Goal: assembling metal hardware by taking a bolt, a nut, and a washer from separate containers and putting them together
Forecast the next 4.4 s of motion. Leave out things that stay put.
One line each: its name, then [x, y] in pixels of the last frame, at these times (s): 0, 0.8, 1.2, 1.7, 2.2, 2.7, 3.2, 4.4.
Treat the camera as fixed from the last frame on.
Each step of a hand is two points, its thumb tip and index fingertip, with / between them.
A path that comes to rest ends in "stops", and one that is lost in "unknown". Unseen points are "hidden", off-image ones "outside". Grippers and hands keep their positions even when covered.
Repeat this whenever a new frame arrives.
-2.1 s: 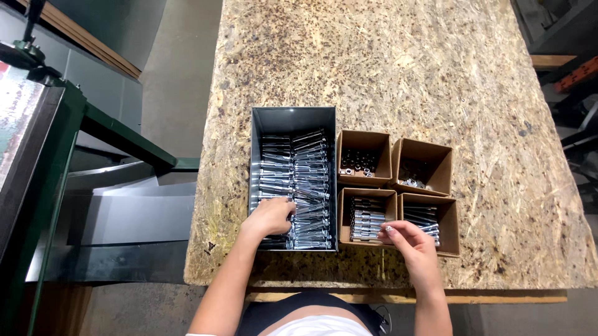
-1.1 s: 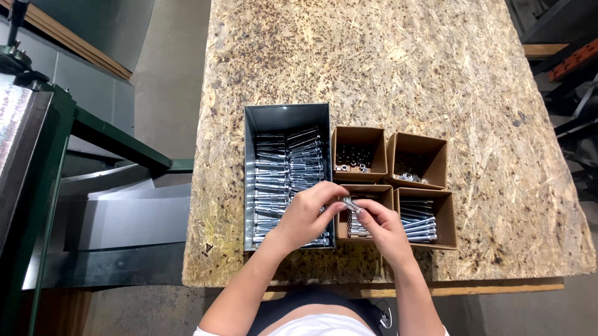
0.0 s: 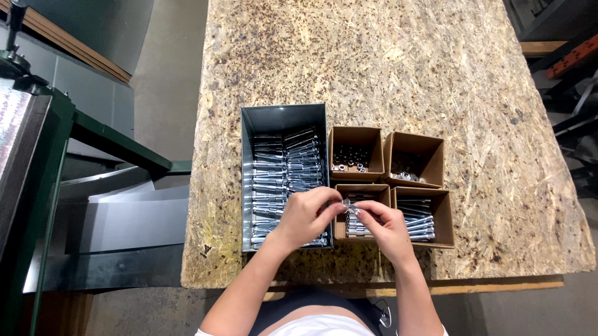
steel anchor bolt: [353, 209] [369, 204] [365, 204] [392, 204] [427, 185] [438, 171] [462, 186] [437, 218]
small steel hex nut: [346, 203] [363, 199] [358, 199] hidden hidden hidden hidden hidden
flat steel washer: [349, 205] [364, 201] [360, 202] [385, 200] [424, 182] [434, 167] hidden hidden
slotted metal sleeve: hidden hidden hidden hidden hidden [438, 171] [461, 183] hidden
left hand: [340, 204]/[343, 197] [367, 186]/[350, 200] [360, 188]/[353, 193] [355, 151]/[352, 153] [373, 152]/[371, 150] [437, 165]/[442, 158] [422, 169]/[421, 165] [352, 222]/[353, 224]
right hand: [358, 212]/[353, 208] [373, 208]/[367, 206] [370, 208]/[366, 204] [397, 206]/[391, 202] [424, 190]/[419, 186] [440, 170]/[436, 168] [467, 191]/[460, 188] [445, 218]/[439, 216]

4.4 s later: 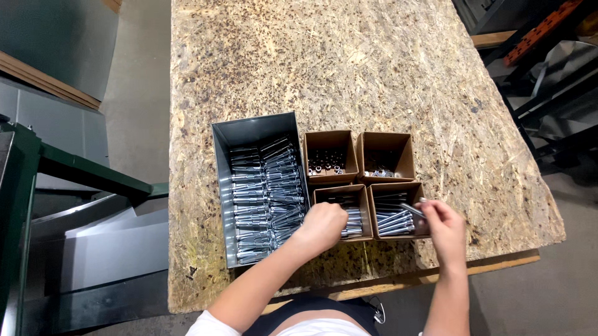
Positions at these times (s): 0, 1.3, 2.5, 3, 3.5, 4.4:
steel anchor bolt: hidden hidden [296, 199] [287, 197] [306, 206] [316, 211]
small steel hex nut: hidden hidden hidden [288, 195] [302, 202] [308, 207]
left hand: [334, 224]/[335, 225] [296, 218]/[298, 214] [283, 212]/[291, 207] [287, 208]/[291, 190] [305, 213]/[300, 198] [304, 204]/[308, 202]
right hand: [420, 209]/[414, 208] [401, 224]/[397, 215] [384, 213]/[384, 207] [341, 217]/[337, 210] [316, 207]/[305, 202] [321, 211]/[314, 210]

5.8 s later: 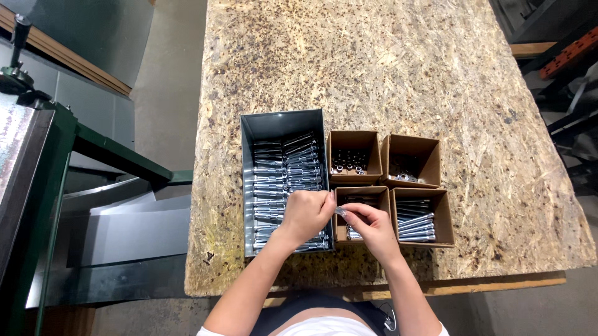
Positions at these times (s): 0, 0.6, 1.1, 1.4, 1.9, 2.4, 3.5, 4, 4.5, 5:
steel anchor bolt: [342, 212] [348, 207] [381, 200] [395, 200] [395, 197] [400, 188] [464, 198] [449, 198] [390, 216] [432, 212]
small steel hex nut: [336, 209] [345, 200] hidden hidden hidden hidden hidden hidden hidden hidden
flat steel washer: [339, 211] [346, 205] [377, 195] [392, 196] [391, 192] [397, 179] hidden hidden hidden hidden
slotted metal sleeve: hidden hidden hidden hidden hidden [400, 188] [464, 196] [449, 196] [385, 214] hidden
left hand: [335, 194]/[323, 211] [344, 201]/[341, 197] [348, 158]/[349, 152] [353, 163]/[355, 160] [354, 144]/[359, 146] [393, 179]/[408, 173] [414, 167]/[415, 167] [419, 160]/[424, 163] [377, 218]/[377, 212] [357, 209]/[355, 210]
right hand: [343, 211]/[339, 206] [347, 206]/[343, 209] [382, 202]/[377, 200] [398, 204]/[393, 202] [396, 200]/[392, 198] [406, 192]/[402, 183] [470, 207]/[468, 196] [455, 203]/[453, 191] [393, 202]/[383, 202] [444, 213]/[436, 212]

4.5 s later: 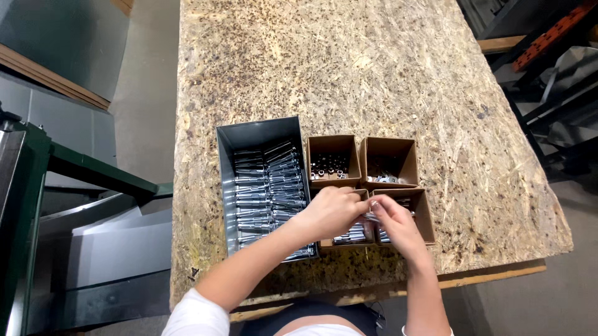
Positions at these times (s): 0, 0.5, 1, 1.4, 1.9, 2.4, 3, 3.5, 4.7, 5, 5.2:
steel anchor bolt: [373, 217] [414, 210] [406, 211] hidden hidden hidden hidden hidden hidden hidden hidden
steel anchor bolt: hidden hidden hidden hidden hidden hidden [292, 205] [311, 212] [327, 214] stops
small steel hex nut: hidden hidden hidden hidden hidden hidden hidden [305, 209] [323, 214] stops
flat steel washer: hidden hidden hidden hidden hidden hidden hidden [307, 210] [325, 214] stops
left hand: [361, 220]/[360, 213] [342, 211]/[341, 212] [348, 216]/[350, 215] [297, 211]/[298, 213] [258, 204]/[260, 205] [283, 213]/[285, 203] [277, 214]/[285, 206] [311, 220]/[308, 200] [313, 212]/[317, 206] [318, 214]/[315, 215] [317, 215]/[321, 206]
right hand: [374, 203]/[365, 203] [424, 210]/[417, 210] [415, 218]/[411, 208] [403, 220]/[398, 214] [395, 222]/[398, 214] [395, 217]/[399, 208] [355, 218]/[351, 217] [315, 221]/[306, 203] [333, 215]/[325, 218] [327, 220]/[319, 224] [329, 218]/[321, 221]

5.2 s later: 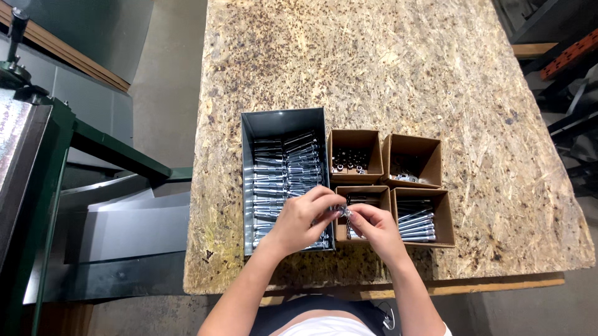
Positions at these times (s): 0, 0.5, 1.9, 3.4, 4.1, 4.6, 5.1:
steel anchor bolt: [346, 212] [348, 212] [408, 201] [456, 186] [456, 189] [395, 207] [433, 206]
flat steel washer: [344, 211] [346, 211] [404, 197] hidden hidden hidden hidden
slotted metal sleeve: hidden hidden hidden [454, 183] [454, 187] [391, 203] hidden
left hand: [340, 209]/[344, 201] [338, 210]/[345, 205] [359, 161]/[359, 162] [416, 170]/[418, 158] [429, 164]/[423, 166] [384, 208]/[386, 197] [353, 207]/[355, 206]
right hand: [349, 214]/[341, 216] [352, 210]/[342, 213] [414, 201]/[404, 200] [459, 188]/[455, 184] [459, 193]/[455, 188] [397, 191]/[389, 194] [434, 216]/[429, 210]

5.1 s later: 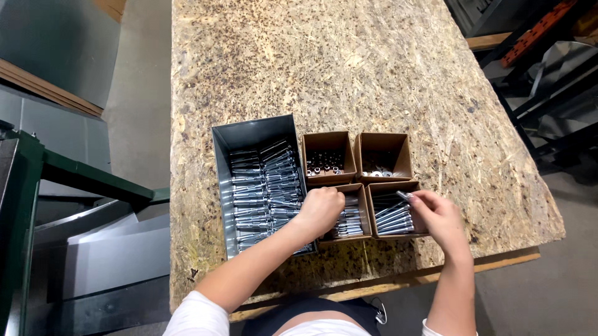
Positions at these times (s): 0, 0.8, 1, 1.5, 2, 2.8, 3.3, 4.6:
steel anchor bolt: hidden hidden hidden hidden hidden [282, 200] [346, 200] [357, 197]
left hand: [333, 207]/[335, 205] [318, 221]/[316, 222] [300, 226]/[301, 224] [259, 220]/[262, 220] [296, 226]/[298, 214] [286, 202]/[286, 194] [346, 200]/[346, 191] [351, 190]/[349, 181]
right hand: [407, 206]/[403, 201] [392, 207]/[388, 204] [408, 206]/[389, 205] [398, 218]/[390, 205] [378, 210]/[373, 208] [367, 204]/[358, 201] [352, 200]/[345, 202] [359, 198]/[353, 196]

